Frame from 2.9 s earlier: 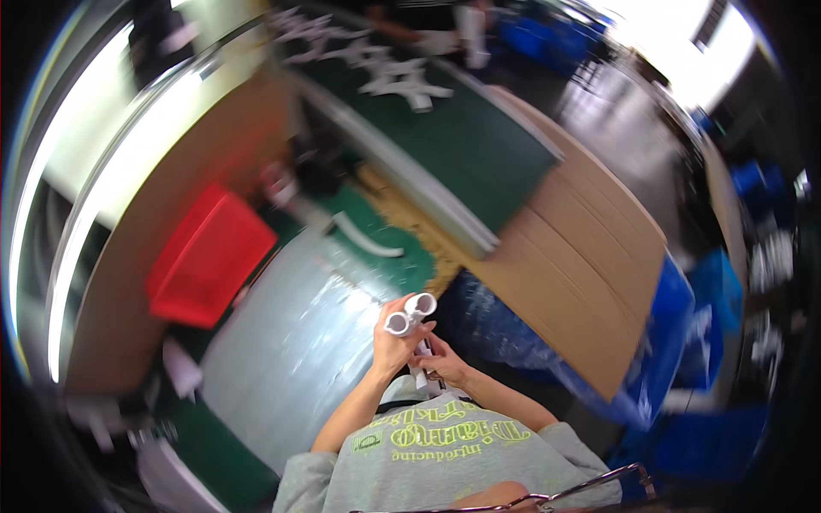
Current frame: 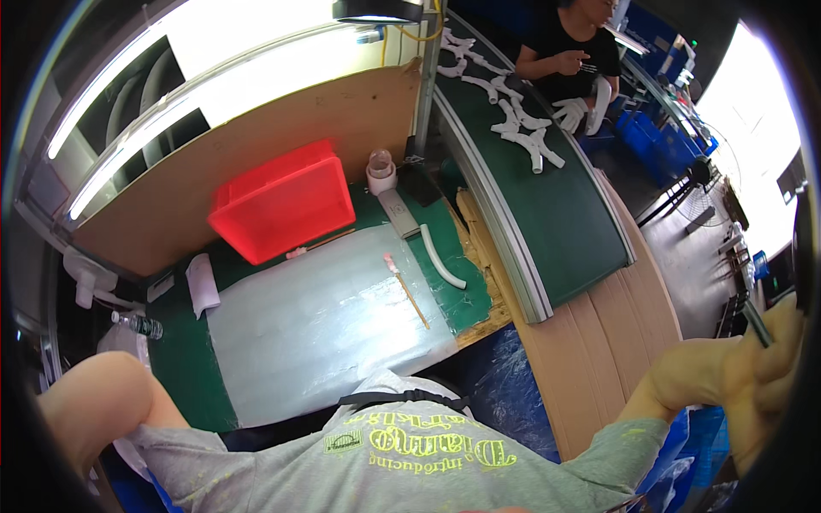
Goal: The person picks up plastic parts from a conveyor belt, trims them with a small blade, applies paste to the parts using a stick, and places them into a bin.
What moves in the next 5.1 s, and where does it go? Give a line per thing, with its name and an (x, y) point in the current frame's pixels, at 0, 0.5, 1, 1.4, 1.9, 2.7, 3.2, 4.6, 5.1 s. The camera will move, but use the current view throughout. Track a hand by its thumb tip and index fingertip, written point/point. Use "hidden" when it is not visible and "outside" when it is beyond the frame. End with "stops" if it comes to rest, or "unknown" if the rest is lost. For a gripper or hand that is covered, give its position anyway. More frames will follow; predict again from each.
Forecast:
white curved plastic part: (526, 144) (526, 144) (526, 144) (526, 144) (529, 144) (483, 187) (421, 218) (288, 360) (343, 360)
white curved plastic part: (526, 119) (526, 119) (526, 119) (526, 119) (526, 119) (526, 119) (527, 126) (304, 349) (362, 340)
small metal trimming blade: hidden hidden (614, 301) (505, 319) hidden hidden hidden (441, 333) (403, 318)

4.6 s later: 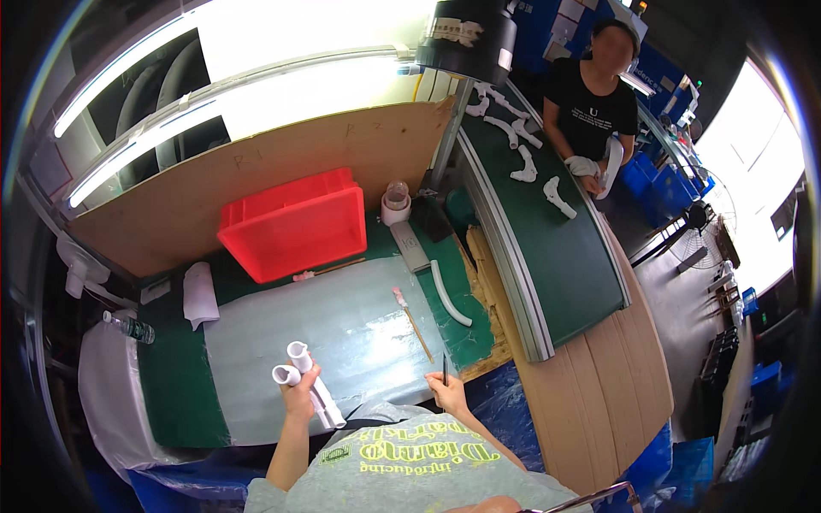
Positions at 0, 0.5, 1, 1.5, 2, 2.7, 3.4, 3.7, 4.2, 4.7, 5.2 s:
white curved plastic part: (299, 389) (363, 397) (329, 380) (355, 399) (354, 400) (343, 389) (340, 381) (353, 373) (341, 379) (325, 374) (340, 380)
white curved plastic part: (312, 377) (375, 374) (340, 357) (364, 374) (367, 376) (354, 366) (353, 364) (365, 360) (376, 369) (362, 367) (371, 368)
small metal trimming blade: (445, 368) (408, 351) (411, 365) (416, 377) (414, 376) (416, 376) (407, 371) (417, 368) (412, 370) (396, 368) (389, 375)
left hand: (315, 369)/(303, 353) (378, 382)/(375, 369) (344, 358)/(337, 345) (374, 379)/(360, 361) (364, 380)/(359, 365) (354, 374)/(350, 359) (356, 371)/(353, 358) (372, 364)/(369, 349) (379, 379)/(376, 361) (370, 376)/(365, 362) (372, 367)/(360, 355)
right hand: (427, 378)/(424, 378) (404, 359)/(404, 357) (405, 371)/(406, 370) (409, 379)/(411, 378) (406, 382)/(408, 378) (410, 381)/(413, 378) (406, 379)/(407, 367) (420, 374)/(417, 362) (417, 379)/(415, 364) (403, 377)/(401, 362) (395, 385)/(396, 371)

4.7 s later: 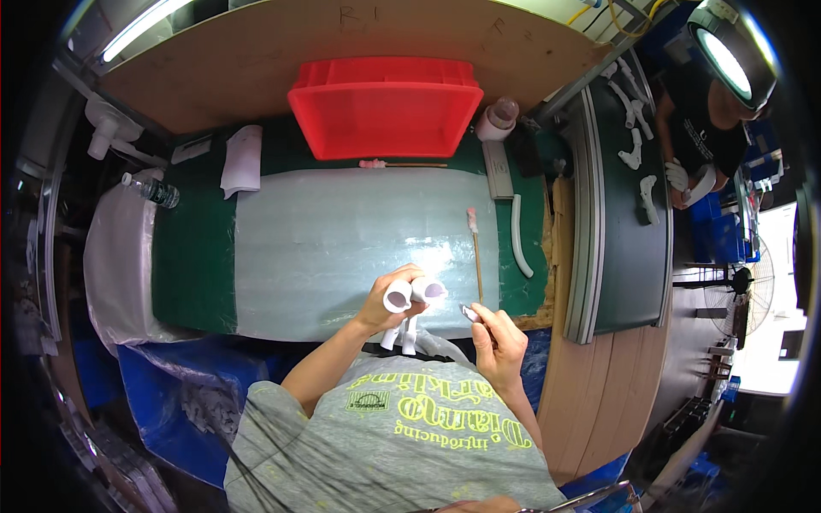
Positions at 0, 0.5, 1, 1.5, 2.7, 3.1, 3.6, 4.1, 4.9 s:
white curved plastic part: (396, 303) (411, 317) (405, 326) (408, 316) (407, 314) (420, 319) (413, 293) (416, 297) (410, 291)
white curved plastic part: (425, 294) (436, 299) (428, 305) (428, 293) (426, 290) (436, 293) (431, 273) stops
small metal trimming blade: (470, 312) (457, 316) (475, 303) (453, 312) (482, 296) (467, 288) (474, 301) (440, 310) (460, 303)
left hand: (428, 305)/(430, 289) (436, 297)/(430, 281) (433, 296)/(424, 282) (428, 290)/(421, 275) (436, 290)/(420, 275) (432, 294)/(429, 281) (426, 283)/(423, 268) stops
right hand: (473, 324)/(477, 307) (461, 329)/(467, 314) (479, 314)/(483, 301) (458, 324)/(463, 309) (482, 303)/(487, 291) (446, 299)/(449, 286) (474, 315)/(475, 298) (445, 323)/(450, 305) (462, 315)/(466, 301)

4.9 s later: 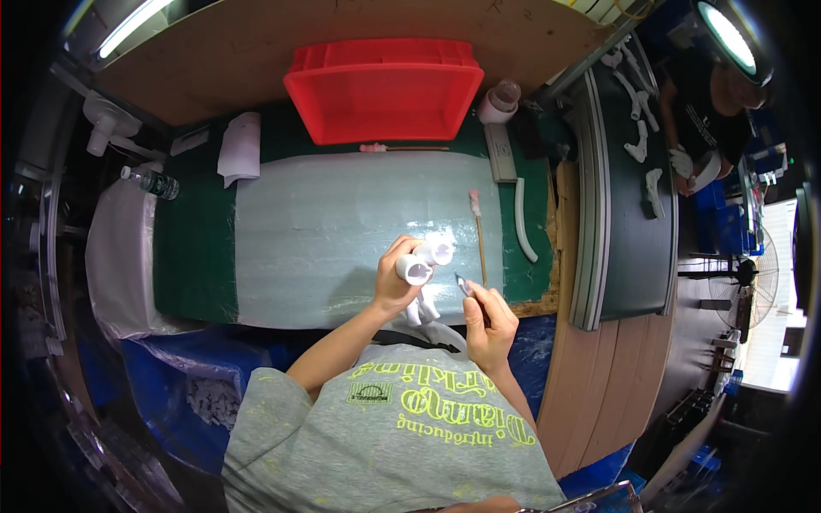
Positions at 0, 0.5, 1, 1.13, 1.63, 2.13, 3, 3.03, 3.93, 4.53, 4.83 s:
white curved plastic part: (412, 274) (420, 285) (395, 271) (393, 269) (392, 266) (394, 278) (394, 256) stops
white curved plastic part: (432, 256) (445, 284) (422, 270) (421, 266) (411, 242) (408, 250) (416, 235) (417, 236) (420, 254) (420, 254) (420, 244)
small metal trimming blade: (463, 286) (481, 266) (496, 262) (495, 252) (470, 240) (447, 270) (446, 281) (444, 283) (474, 235) (485, 231) (520, 264)
wooden stick with pink swab tip: (480, 235) (480, 235) (480, 235) (480, 235) (480, 235) (480, 235) (480, 235) (480, 235) (479, 225) (488, 225) (506, 250)
left hand: (428, 264)/(424, 248) (440, 300)/(446, 284) (424, 288)/(426, 272) (424, 285)/(426, 269) (410, 248)/(401, 229) (402, 242)/(395, 231) (414, 249)/(404, 230) (414, 247)/(404, 230) (426, 270)/(421, 254) (427, 272)/(422, 258) (422, 263)/(417, 246)
right hand: (465, 299)/(469, 284) (458, 278)/(459, 271) (484, 269)/(489, 275) (488, 258)/(494, 261) (476, 250)/(475, 242) (461, 282)/(461, 266) (458, 293)/(459, 276) (457, 294)/(458, 277) (476, 243)/(488, 232) (486, 241)/(491, 238) (508, 262)/(498, 258)

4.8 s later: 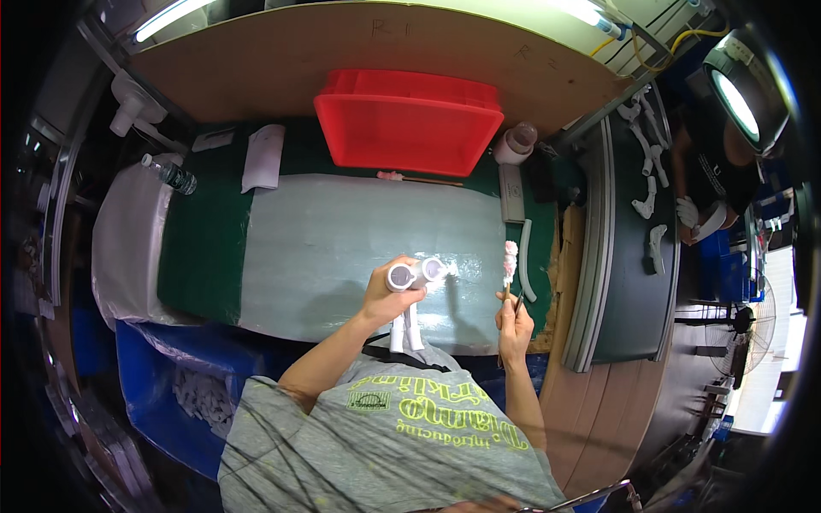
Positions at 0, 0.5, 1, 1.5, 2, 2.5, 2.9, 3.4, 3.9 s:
white curved plastic part: (399, 286) (402, 299) (402, 291) (407, 284) (405, 287) (396, 261) (392, 247) stops
white curved plastic part: (425, 276) (423, 276) (421, 272) (434, 268) (424, 266) (415, 261) (413, 243) stops
small metal trimming blade: (518, 304) (496, 326) (479, 332) (457, 335) (478, 324) (517, 343) (513, 348) (510, 350) (508, 358)
wooden stick with pink swab tip: (507, 289) (478, 302) (461, 304) (442, 310) (462, 298) (502, 319) (499, 325) (499, 322) (497, 332)
left hand: (424, 293)/(422, 277) (421, 284)/(416, 269) (428, 284)/(420, 269) (426, 282)/(421, 264) (423, 281)/(416, 262) (431, 258)/(425, 244) (426, 235)/(417, 219) (419, 230)/(412, 213) (416, 235)/(410, 220)
right hand: (507, 301)/(498, 296) (479, 321)/(478, 313) (470, 320)/(470, 306) (452, 334)/(447, 318) (468, 318)/(468, 305) (503, 332)/(497, 323) (496, 338)/(493, 329) (493, 331)/(494, 319) (494, 342)/(498, 332)

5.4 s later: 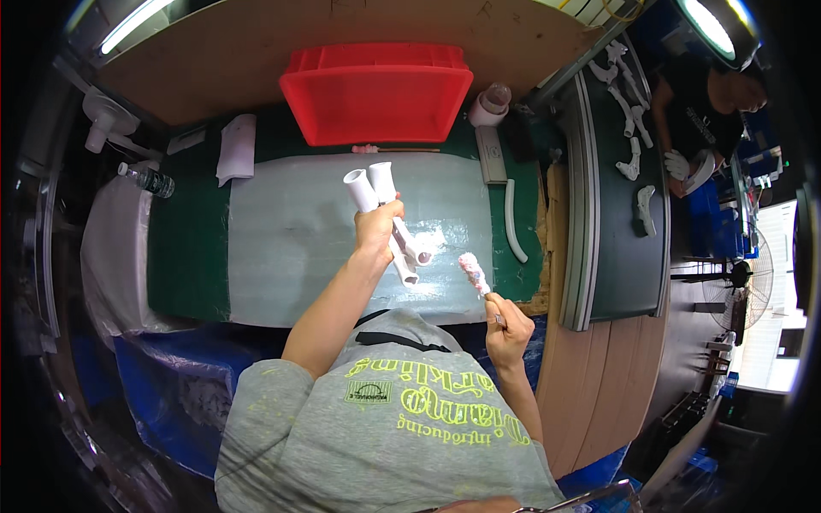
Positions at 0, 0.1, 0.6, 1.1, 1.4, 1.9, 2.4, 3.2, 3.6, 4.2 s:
small metal trimming blade: (500, 321) (500, 320) (494, 321) (508, 324) (476, 322) (484, 321) (497, 321) (458, 317) (457, 321) (480, 296)
wooden stick with pink swab tip: (485, 292) (486, 291) (480, 291) (492, 296) (458, 294) (465, 289) (481, 296) (441, 289) (440, 290) (466, 268)
right hand: (488, 302)/(491, 294) (485, 302)/(489, 294) (481, 300)/(481, 290) (495, 306)/(498, 298) (473, 309)/(471, 298) (473, 302)/(473, 293) (488, 310)/(486, 300) (456, 303)/(455, 292) (461, 302)/(459, 293) (474, 286)/(474, 275)

